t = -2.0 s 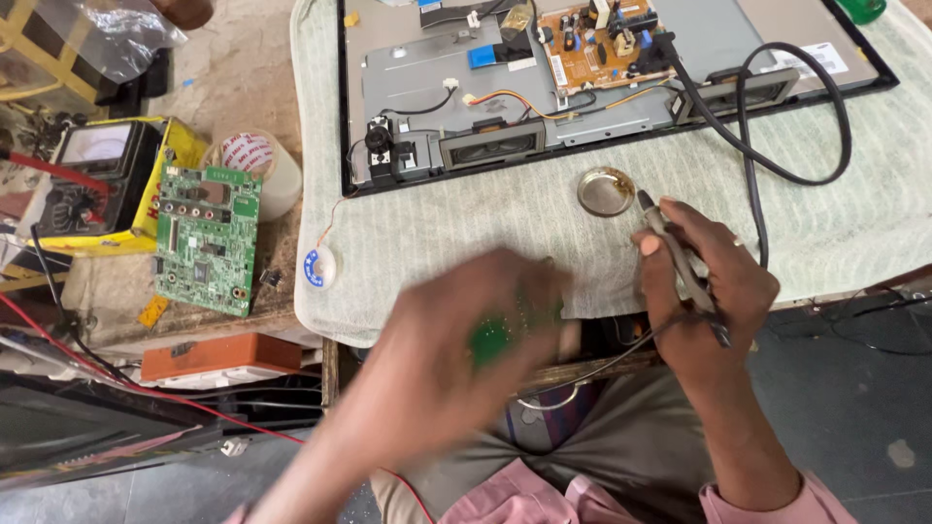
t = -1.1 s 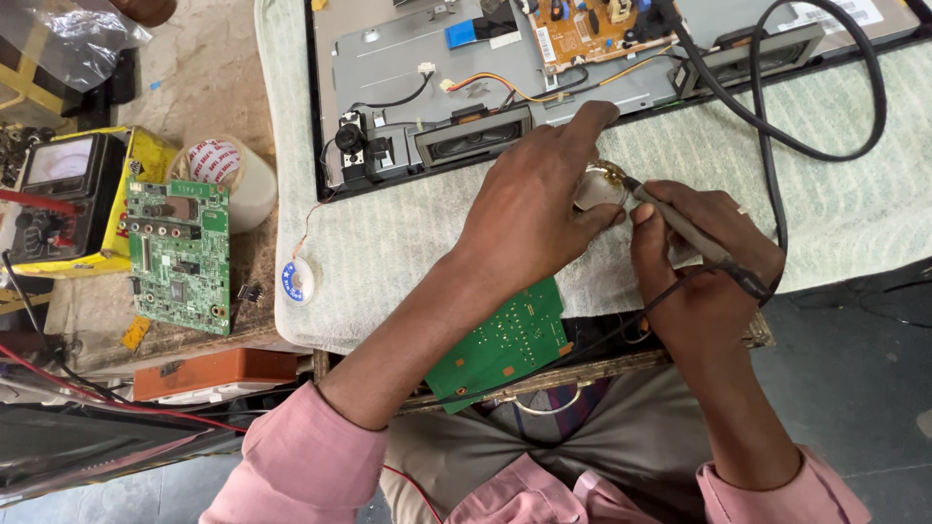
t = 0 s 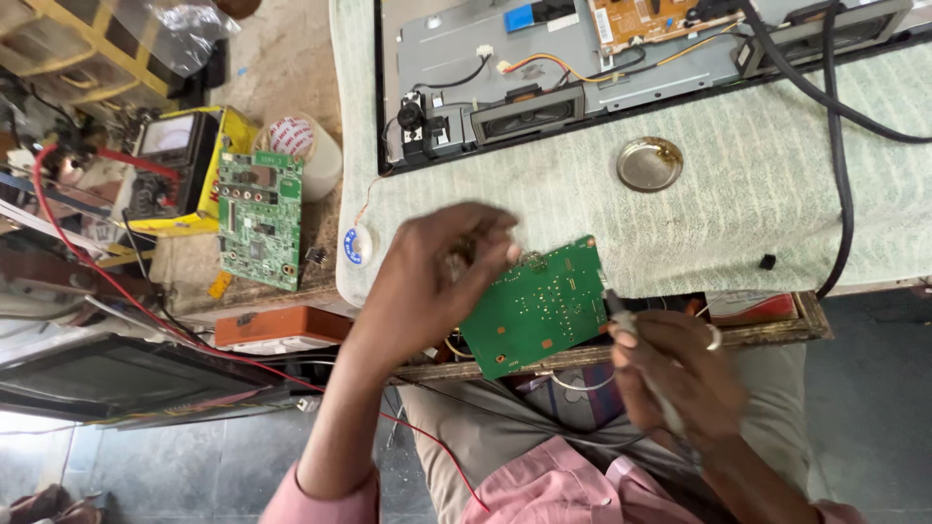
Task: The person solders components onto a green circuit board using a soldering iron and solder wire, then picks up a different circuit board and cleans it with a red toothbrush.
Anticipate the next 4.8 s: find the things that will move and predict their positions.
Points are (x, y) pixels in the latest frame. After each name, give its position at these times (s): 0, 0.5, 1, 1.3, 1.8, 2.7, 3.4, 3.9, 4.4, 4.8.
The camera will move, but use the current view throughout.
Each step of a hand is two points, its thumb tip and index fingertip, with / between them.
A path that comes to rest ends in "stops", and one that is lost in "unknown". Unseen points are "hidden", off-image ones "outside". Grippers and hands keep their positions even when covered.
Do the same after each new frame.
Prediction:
small grey soldering iron: (650, 370) (568, 342) (562, 343) (556, 340) stops
left hand: (516, 250)/(511, 222) (508, 292)/(502, 247) (512, 301)/(505, 250) (509, 297)/(499, 270) (508, 294)/(476, 295) stops
right hand: (612, 348)/(621, 336) (555, 363)/(554, 335) (552, 370)/(545, 337) stops

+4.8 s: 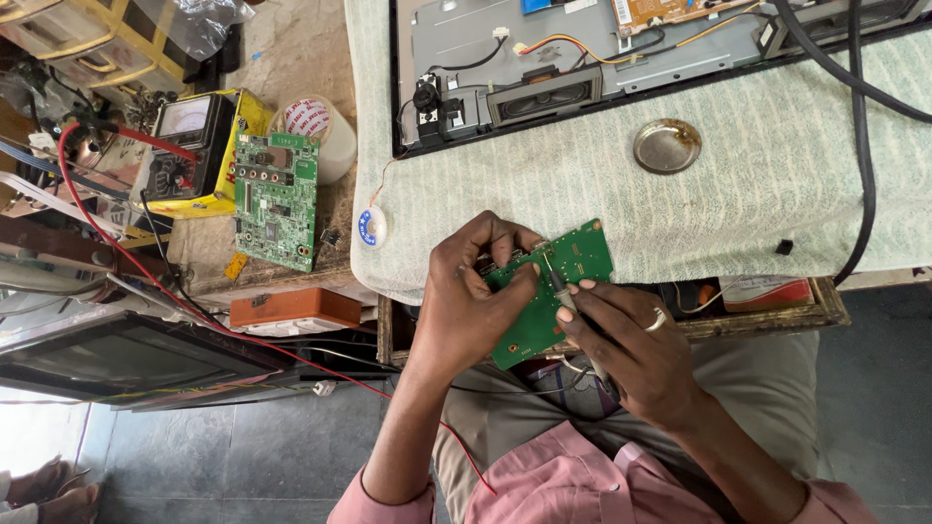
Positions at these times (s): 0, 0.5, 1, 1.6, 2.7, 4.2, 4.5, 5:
small grey soldering iron: (577, 317) (577, 318) (578, 318) (581, 320) (590, 318) (592, 318) stops
right hand: (572, 343)/(564, 311) (569, 343)/(560, 310) (579, 345)/(561, 313) (580, 341)/(558, 313) (594, 332)/(570, 310) (597, 333)/(575, 308) (606, 337)/(580, 308) (611, 348)/(586, 314)

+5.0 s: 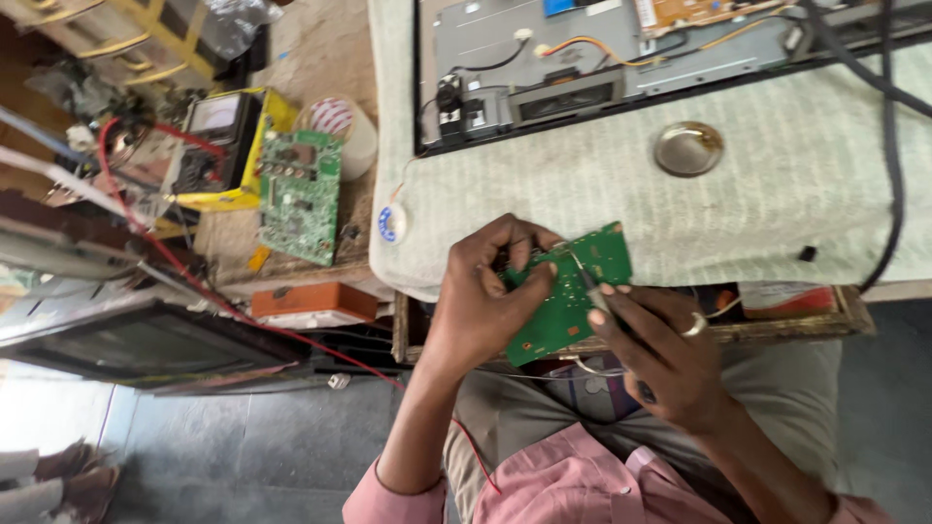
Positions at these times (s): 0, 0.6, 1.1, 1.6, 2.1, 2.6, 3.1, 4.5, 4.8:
green circuit board with copper pads: (561, 291) (569, 317) (573, 301) (564, 296) (291, 298) (308, 319) (347, 325) (595, 300) (610, 289)
small grey soldering iron: (609, 320) (685, 462) hidden hidden hidden hidden hidden hidden hidden
green solder wire spool: hidden hidden hidden hidden hidden hidden hidden (801, 330) (757, 328)
left hand: (546, 268)/(513, 271) (561, 288)/(535, 278) (562, 275)/(547, 260) (538, 290)/(512, 270) (255, 319)/(201, 348) (277, 332)/(213, 364) (321, 338)/(254, 357) (591, 275)/(547, 275) (598, 265)/(558, 263)
right hand: (622, 345)/(598, 311) (680, 468)/(673, 441) (705, 471)/(680, 430) (843, 393)/(825, 354) (663, 380)/(634, 352) (457, 351)/(471, 292) (444, 341)/(459, 298) (779, 354)/(784, 325) (751, 356)/(754, 325)

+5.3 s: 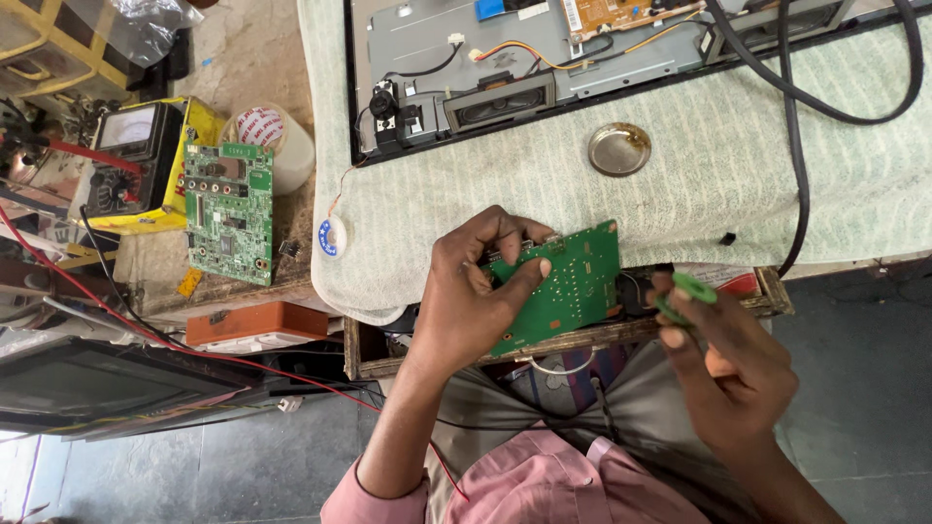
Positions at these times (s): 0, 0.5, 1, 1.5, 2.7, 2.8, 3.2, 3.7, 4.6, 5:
green circuit board with copper pads: (553, 288) (567, 308) (563, 314) (569, 350) (555, 300) (557, 301) (562, 299) (554, 294) (565, 287) (565, 287)
green solder wire spool: (684, 297) (621, 252) (624, 308) (623, 310) (612, 208) (614, 209) (613, 213) (616, 203) (573, 361) (555, 382)
left hand: (540, 263)/(507, 267) (551, 321)/(516, 330) (555, 359)/(541, 367) (554, 354)/(517, 377) (544, 277)/(500, 281) (543, 278)/(501, 278) (540, 272)/(518, 266) (535, 268)/(493, 249) (583, 387)/(566, 347) (606, 379)/(564, 368)
right hand: (664, 331)/(678, 288) (615, 301)/(609, 243) (619, 343)/(617, 308) (617, 347)/(613, 303) (582, 255)/(595, 200) (584, 256)/(597, 202) (588, 253)/(598, 203) (587, 248)/(598, 196) (617, 371)/(615, 358) (624, 366)/(632, 357)

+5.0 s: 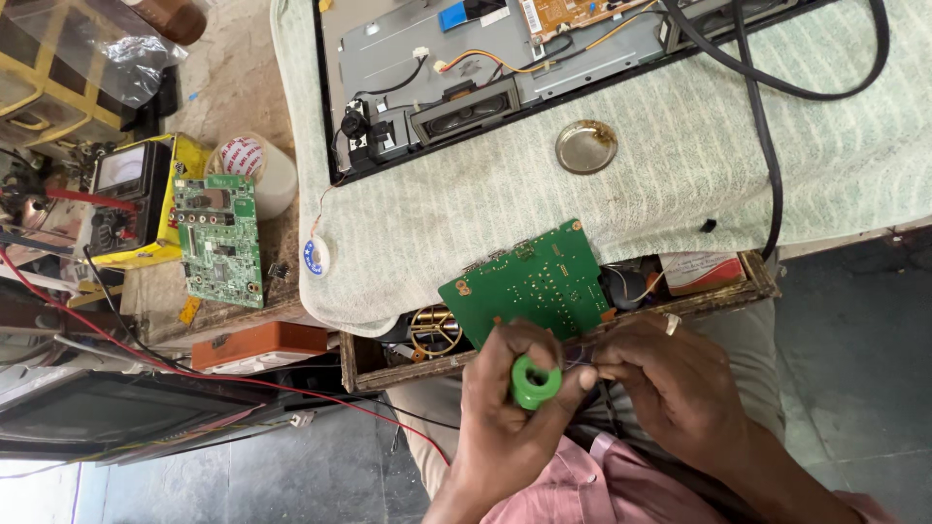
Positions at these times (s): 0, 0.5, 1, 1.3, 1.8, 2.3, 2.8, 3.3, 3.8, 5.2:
green solder wire spool: (534, 381) (545, 389) (469, 350) (464, 346) (483, 325) (478, 316) (489, 314) (493, 310) (495, 308) (505, 300)
black-handled soldering iron: hidden hidden outside outside outside (739, 251) (748, 249) (738, 250) (731, 252) (710, 254)
left hand: (585, 375)/(541, 367) (571, 362)/(557, 354) (503, 323)/(490, 329) (503, 321)/(486, 337) (512, 304)/(493, 297) (495, 303)/(480, 293) (505, 313)/(482, 292) (510, 312)/(483, 289) (512, 311)/(484, 286) (521, 298)/(491, 279)
right hand: (605, 360)/(610, 351) (706, 343)/(707, 335) outside outside outside (824, 238)/(813, 277) (826, 259)/(840, 256) (825, 253)/(836, 259) (820, 260)/(829, 262) (801, 280)/(845, 261)

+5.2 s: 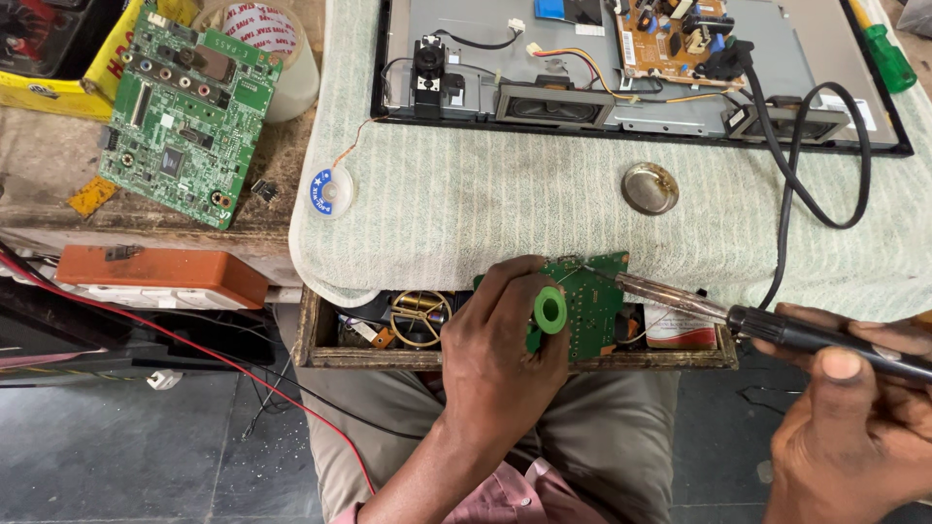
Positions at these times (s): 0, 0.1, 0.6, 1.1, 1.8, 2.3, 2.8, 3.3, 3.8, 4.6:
green circuit board with copper pads: (568, 309) (568, 309) (567, 308) (566, 307) (559, 313) (562, 316) (561, 320) (583, 323) (594, 358) (551, 309)
green solder wire spool: (549, 310) (549, 310) (547, 311) (550, 311) (569, 344) (573, 360) (454, 319) (468, 358) (504, 441) (456, 322)
black-handled soldering iron: (751, 320) (751, 321) (753, 319) (758, 317) (760, 323) (761, 323) (786, 325) (826, 334) (846, 337) (759, 333)
left hand: (560, 312)/(548, 284) (561, 314)/(548, 284) (560, 314)/(550, 284) (561, 310)/(552, 285) (575, 337)/(569, 303) (579, 342)/(573, 319) (499, 286)/(472, 295) (545, 328)/(497, 350) (562, 364)/(520, 403) (509, 287)/(476, 317)
right hand: (836, 361)/(842, 352) (833, 358)/(840, 351) (832, 357)/(842, 353) (836, 346)/(839, 350) (827, 345)/(848, 350) (835, 346)/(847, 351) (875, 355)/(862, 354) (906, 365)/(881, 357) (911, 382)/(883, 363) (820, 376)/(802, 359)

